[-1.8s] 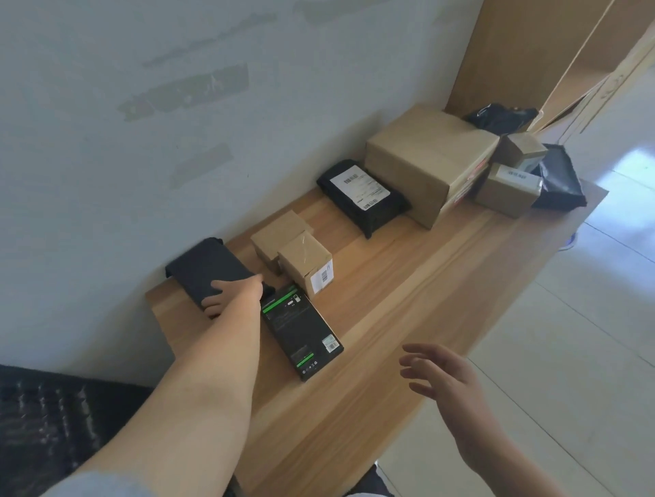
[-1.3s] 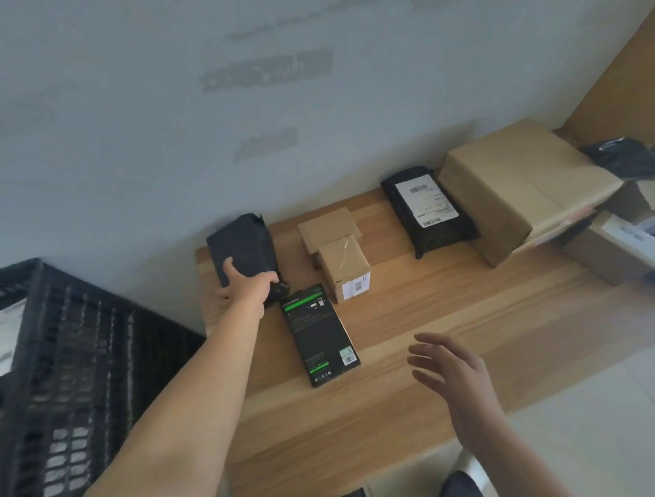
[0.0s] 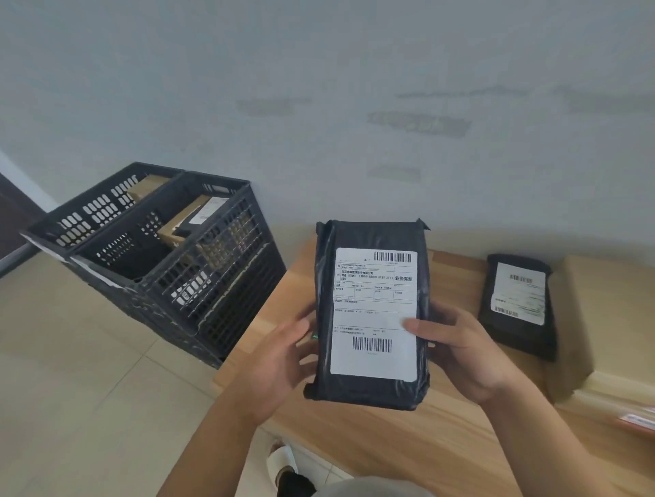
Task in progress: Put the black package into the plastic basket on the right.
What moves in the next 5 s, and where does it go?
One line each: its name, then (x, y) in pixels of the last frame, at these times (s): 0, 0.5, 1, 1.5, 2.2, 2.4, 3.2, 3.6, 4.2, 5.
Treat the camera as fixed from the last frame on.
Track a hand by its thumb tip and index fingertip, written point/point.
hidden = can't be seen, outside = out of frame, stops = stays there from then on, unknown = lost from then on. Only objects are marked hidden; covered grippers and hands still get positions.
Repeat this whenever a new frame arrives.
black plastic package with white label: (370, 313) (386, 312) (387, 348) (347, 397) (93, 439) (13, 467) outside outside (37, 245) (164, 212)
left hand: (317, 314)/(329, 295) (355, 346)/(346, 296) (357, 398)/(344, 329) (316, 495)/(282, 369) outside/(6, 445) outside outside outside outside/(0, 233) (121, 215)/(124, 196)
right hand: (403, 323)/(389, 296) (424, 330)/(407, 293) (436, 381)/(414, 330) (388, 432)/(361, 379) outside/(77, 399) outside outside outside (13, 238)/(51, 231) (139, 225)/(149, 232)

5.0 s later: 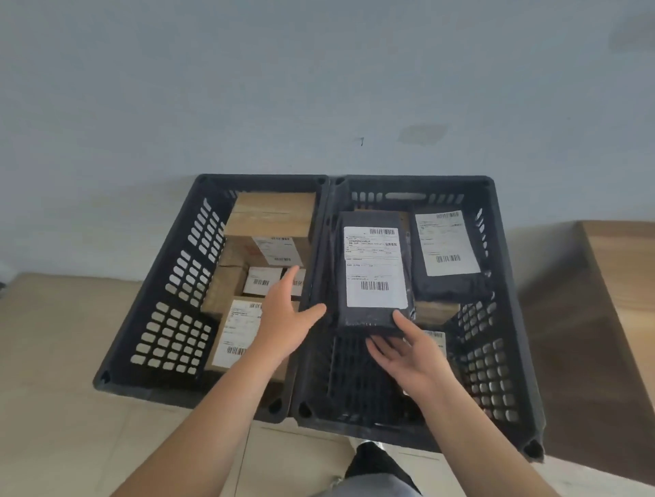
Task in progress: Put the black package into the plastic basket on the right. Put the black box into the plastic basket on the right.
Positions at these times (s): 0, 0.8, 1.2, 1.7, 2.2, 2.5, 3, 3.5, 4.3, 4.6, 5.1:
black plastic package with white label: (374, 270) (378, 240) stops
left hand: (326, 302)/(296, 261) (327, 314)/(295, 275) (327, 319)/(297, 275) (327, 317)/(297, 276) (329, 316)/(296, 274) (329, 317)/(295, 274) (334, 315)/(297, 274) (316, 390)/(291, 335) outside outside outside
right hand: (386, 317)/(386, 318) (379, 273)/(386, 286) (428, 284)/(423, 289) (407, 284)/(404, 294) (415, 241)/(429, 220) (413, 241)/(428, 221) (419, 242)/(431, 221) (394, 382)/(399, 355) outside unknown

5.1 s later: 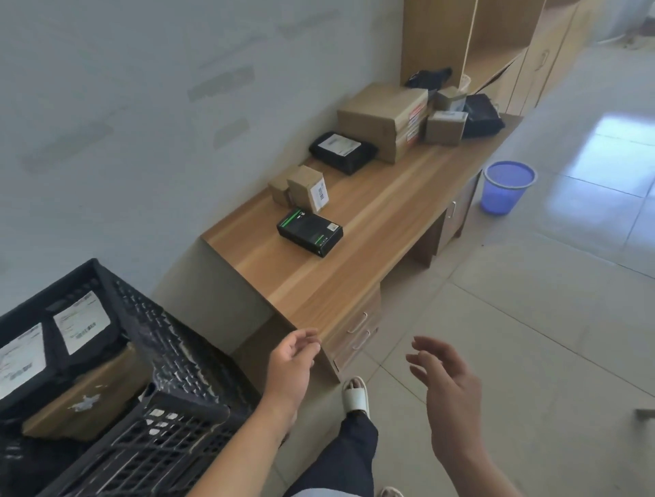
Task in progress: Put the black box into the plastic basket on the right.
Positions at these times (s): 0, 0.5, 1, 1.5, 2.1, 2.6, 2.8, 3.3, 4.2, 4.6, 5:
black box with green markings: (310, 232) (309, 231) (304, 241) (306, 266) (330, 198) (331, 212) (338, 207) (343, 189) (353, 187) (343, 199) (358, 290)
left hand: (315, 345)/(321, 334) (335, 230)/(313, 230) (338, 223)/(300, 227) (338, 250)/(305, 246) (363, 165)/(356, 173) (365, 179)/(359, 181) (369, 184)/(343, 187) (377, 163)/(343, 164) (386, 157)/(353, 158) (380, 176)/(349, 176) (422, 277)/(376, 291)
right hand: (419, 357)/(411, 344) (420, 230)/(414, 217) (424, 190)/(416, 179) (415, 164)/(407, 157) (363, 154)/(349, 174) (365, 153)/(351, 173) (370, 152)/(357, 160) (382, 139)/(365, 134) (393, 148)/(375, 133) (386, 156)/(366, 143) (399, 238)/(378, 227)

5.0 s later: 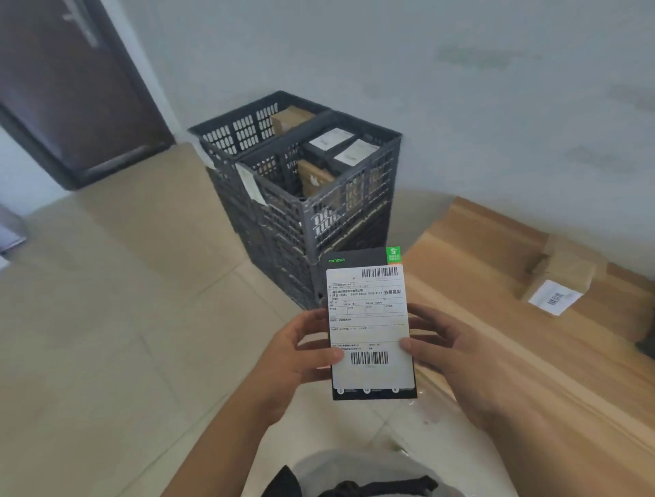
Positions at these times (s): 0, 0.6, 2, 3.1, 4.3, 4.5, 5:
black box with green markings: (369, 324) (204, 405) (173, 204) (258, 129) (295, 202) (294, 203) (298, 212)
left hand: (341, 359)/(335, 317) (170, 455)/(175, 401) (154, 219)/(156, 205) (242, 130)/(254, 129) (282, 196)/(285, 199) (282, 200)/(285, 205) (290, 209)/(293, 211)
right hand: (402, 344)/(398, 308) (243, 417)/(239, 373) (193, 210)/(190, 195) (265, 139)/(269, 132) (312, 186)/(331, 182) stops

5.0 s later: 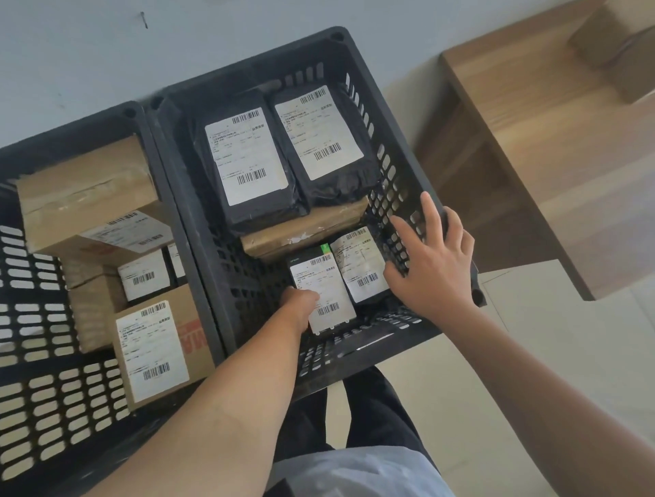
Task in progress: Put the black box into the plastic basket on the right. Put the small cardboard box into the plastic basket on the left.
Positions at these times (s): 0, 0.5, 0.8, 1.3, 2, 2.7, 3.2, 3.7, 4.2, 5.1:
small cardboard box with white label: (637, 70) (637, 70) (637, 70) (637, 70) (637, 70) (637, 70) (637, 70) (637, 70) (637, 70) outside
left hand: (314, 302)/(306, 295) (323, 298)/(310, 259) (322, 308)/(311, 259) (314, 309)/(313, 260) (319, 283)/(326, 259) (472, 294)/(498, 275) outside outside outside outside
right hand: (388, 259)/(396, 220) (387, 261)/(396, 224) (385, 262)/(395, 225) (386, 263)/(393, 221) (393, 249)/(402, 212) (614, 344)/(620, 324) outside outside outside outside

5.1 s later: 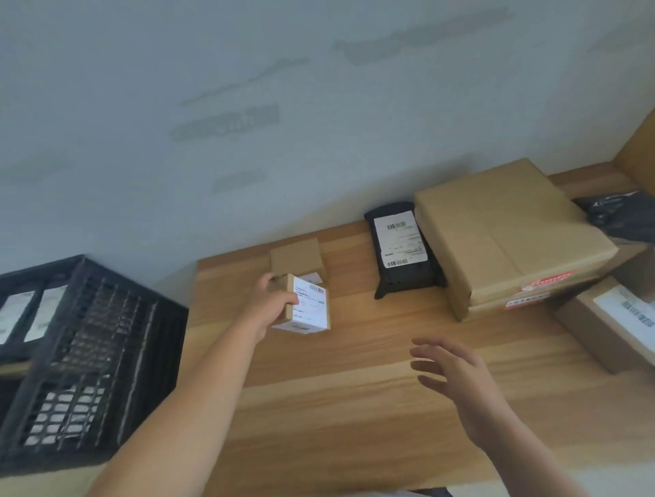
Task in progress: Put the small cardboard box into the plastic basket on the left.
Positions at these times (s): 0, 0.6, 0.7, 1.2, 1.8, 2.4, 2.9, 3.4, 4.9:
small cardboard box with white label: (300, 303) (234, 357) (215, 371) (137, 438) (140, 461) outside outside outside outside
left hand: (295, 300)/(283, 272) (177, 399)/(170, 334) (149, 419)/(141, 349) outside/(69, 404) outside/(60, 436) outside outside outside outside
right hand: (419, 347)/(411, 341) (261, 361)/(259, 294) (245, 375)/(242, 305) (158, 465)/(165, 379) (169, 477)/(168, 399) outside/(72, 487) outside outside outside

